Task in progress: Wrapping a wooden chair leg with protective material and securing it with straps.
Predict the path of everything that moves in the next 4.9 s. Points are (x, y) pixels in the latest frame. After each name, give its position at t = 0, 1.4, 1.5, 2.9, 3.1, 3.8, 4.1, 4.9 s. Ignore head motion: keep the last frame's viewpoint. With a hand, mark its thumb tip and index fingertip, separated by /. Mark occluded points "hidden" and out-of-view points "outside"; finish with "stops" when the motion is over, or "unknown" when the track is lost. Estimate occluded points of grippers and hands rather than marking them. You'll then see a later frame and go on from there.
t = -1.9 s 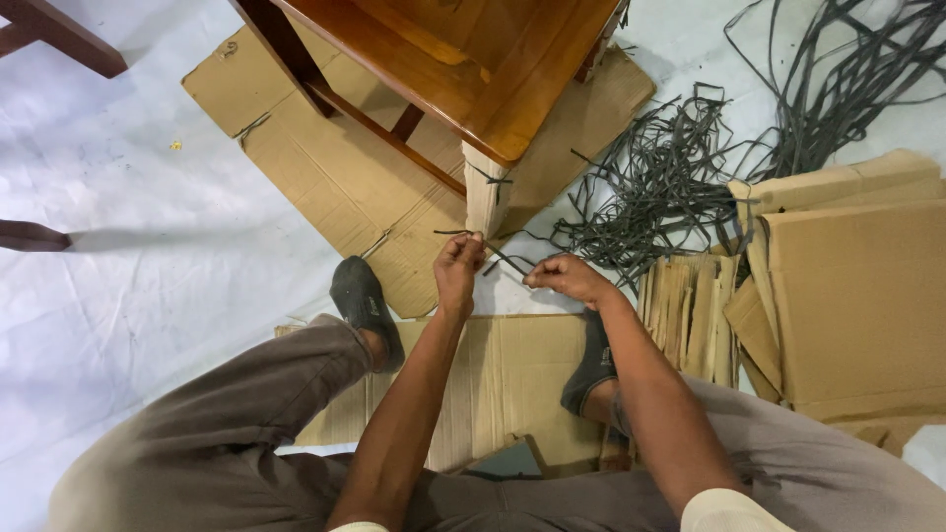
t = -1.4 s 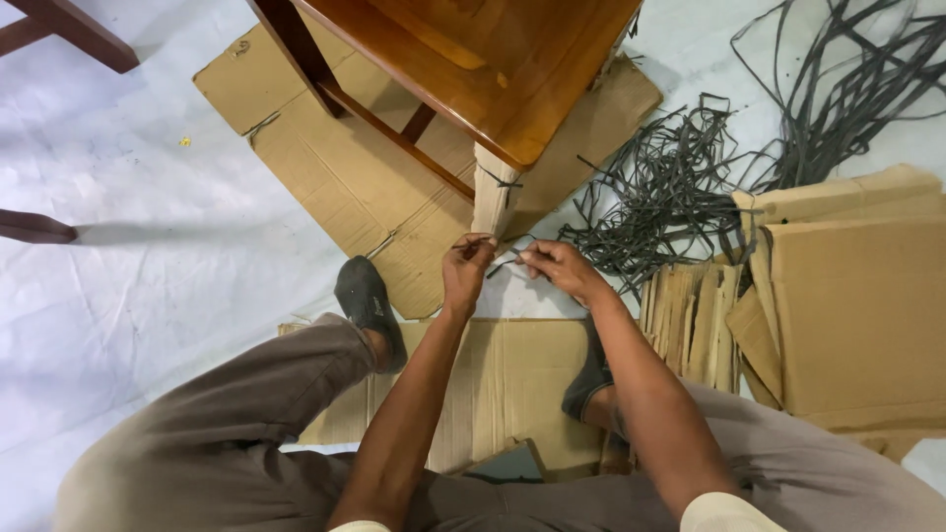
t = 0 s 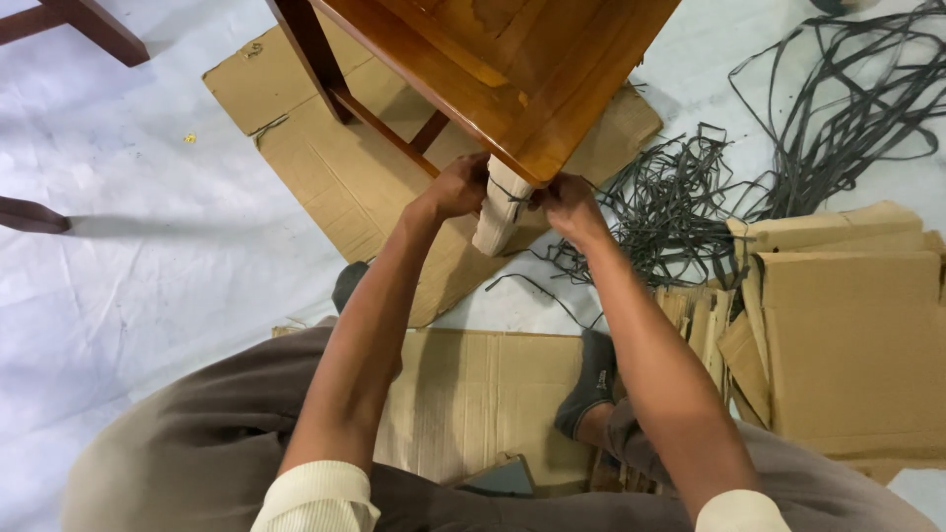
left hand: (487, 179)/(503, 160) (483, 215)/(486, 216) (483, 218)/(486, 220) (514, 235)/(518, 236) (514, 234)/(518, 235) (510, 240)/(512, 231) (510, 243)/(512, 243) (504, 253)/(505, 248)
right hand: (538, 188)/(531, 192) (530, 220)/(529, 219) (527, 223)/(526, 222) (521, 250)/(526, 240) (524, 248)/(527, 241) (536, 247)/(528, 240) (537, 242)/(524, 228) (521, 241)/(515, 227)

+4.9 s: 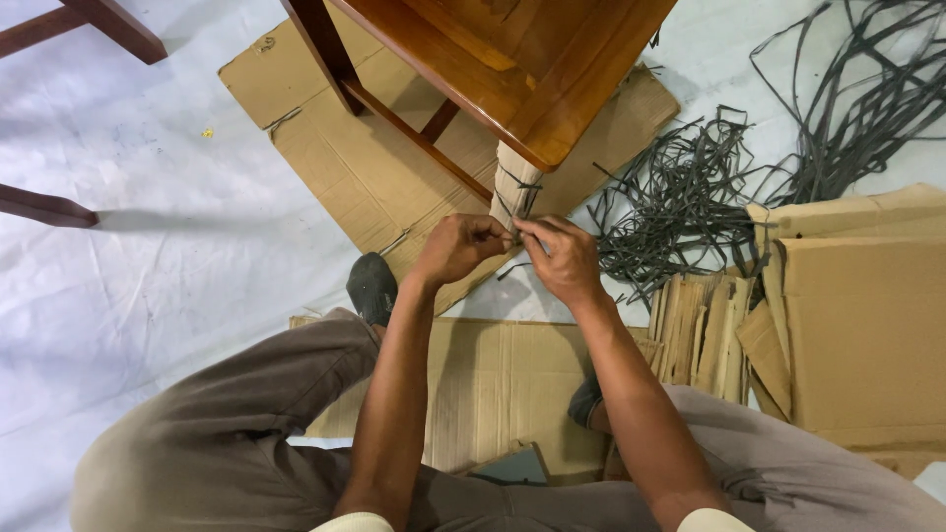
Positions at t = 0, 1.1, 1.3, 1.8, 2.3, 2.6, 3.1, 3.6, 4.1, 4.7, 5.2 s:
left hand: (506, 245)/(507, 240) (502, 224)/(506, 216) (506, 231)/(505, 216) (500, 223)/(496, 220) (495, 215)/(499, 207) (496, 226)/(505, 221) (485, 206)/(497, 196) (497, 229)/(505, 222) (508, 234)/(507, 229) (503, 212)/(503, 216) (501, 211)/(502, 215)
right hand: (523, 233)/(517, 218) (522, 224)/(522, 217) (522, 229)/(522, 221) (538, 218)/(545, 215) (545, 220)/(540, 207) (540, 225)/(533, 216) (544, 215)/(534, 213) (525, 231)/(518, 216) (523, 225)/(515, 211) stops

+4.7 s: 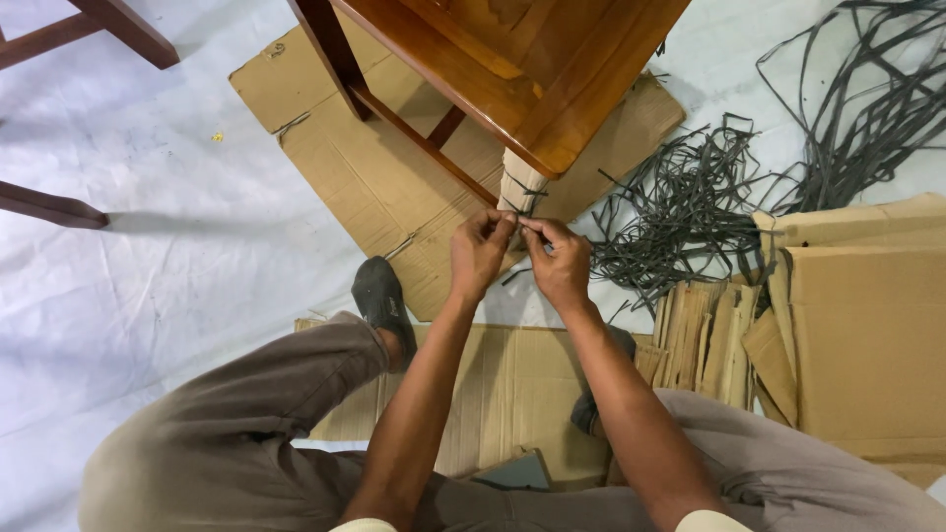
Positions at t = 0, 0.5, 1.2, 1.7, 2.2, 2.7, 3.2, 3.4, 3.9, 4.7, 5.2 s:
short black strap: (526, 269) (526, 269) (526, 269) (526, 269) (526, 269) (526, 269) (526, 269) (526, 269) (526, 269) (597, 273) (606, 281)
left hand: (510, 215)/(511, 219) (509, 215)/(509, 218) (510, 217)/(512, 222) (511, 224)/(511, 220) (511, 223)/(512, 215) (503, 215)/(501, 208) (504, 211)/(505, 205) (505, 210)/(506, 204) (509, 209)/(507, 204) (535, 270)/(534, 246) (523, 313)/(523, 305)
right hand: (526, 228)/(524, 218) (526, 224)/(528, 217) (526, 230)/(526, 218) (526, 229)/(524, 222) (525, 231)/(523, 224) (534, 234)/(536, 233) (528, 242)/(534, 237) (526, 243)/(531, 237) (526, 245)/(532, 245) (563, 276)/(564, 274) (583, 307)/(591, 300)

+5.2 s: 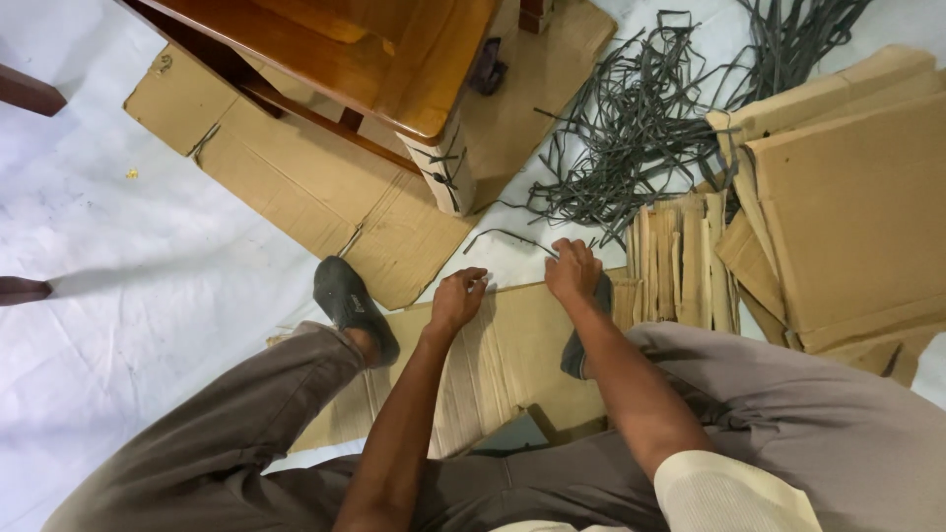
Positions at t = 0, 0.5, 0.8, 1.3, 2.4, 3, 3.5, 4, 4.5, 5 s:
short black strap: (522, 239) (514, 243) (516, 248) (490, 261) (459, 264) (450, 247) (447, 151) (435, 168) (424, 185) (414, 240)
left hand: (484, 280)/(484, 272) (484, 278)/(484, 270) (481, 279)/(481, 272) (484, 269)/(484, 266) (448, 242)/(452, 243) (438, 228)/(443, 233) (376, 165)/(374, 153) (403, 164)/(406, 139) (407, 196)/(405, 192) (434, 217)/(438, 218)
right hand: (548, 258)/(554, 249) (528, 250)/(530, 250) (541, 264)/(542, 264) (504, 260)/(500, 263) (495, 257)/(495, 263) (499, 243)/(506, 249) (520, 154)/(523, 163) (448, 148)/(445, 126) (478, 171)/(480, 176) (458, 214)/(462, 215)

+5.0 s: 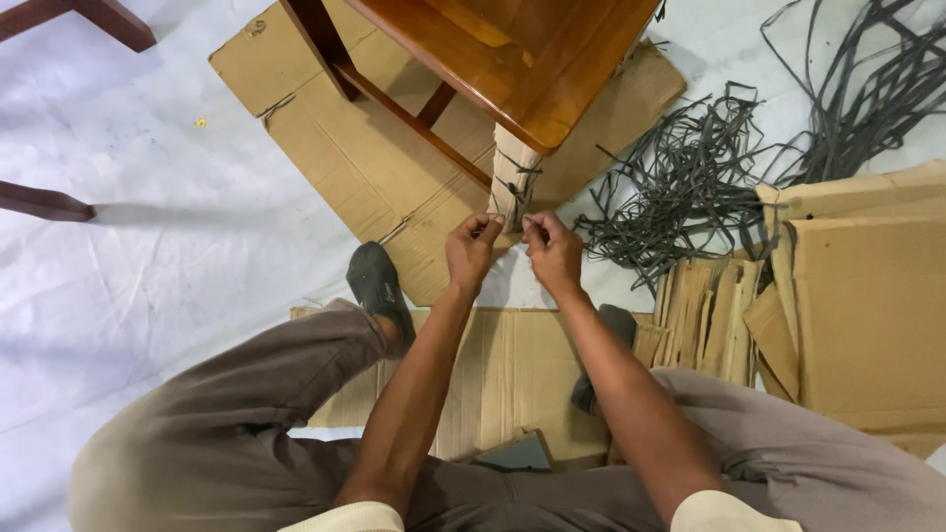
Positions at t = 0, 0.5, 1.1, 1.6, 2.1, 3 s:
right hand: (525, 221)/(526, 223) (515, 236)/(517, 242) (527, 231)/(527, 228) (516, 236)/(520, 226) (523, 233)/(519, 223) (520, 224)/(520, 217)

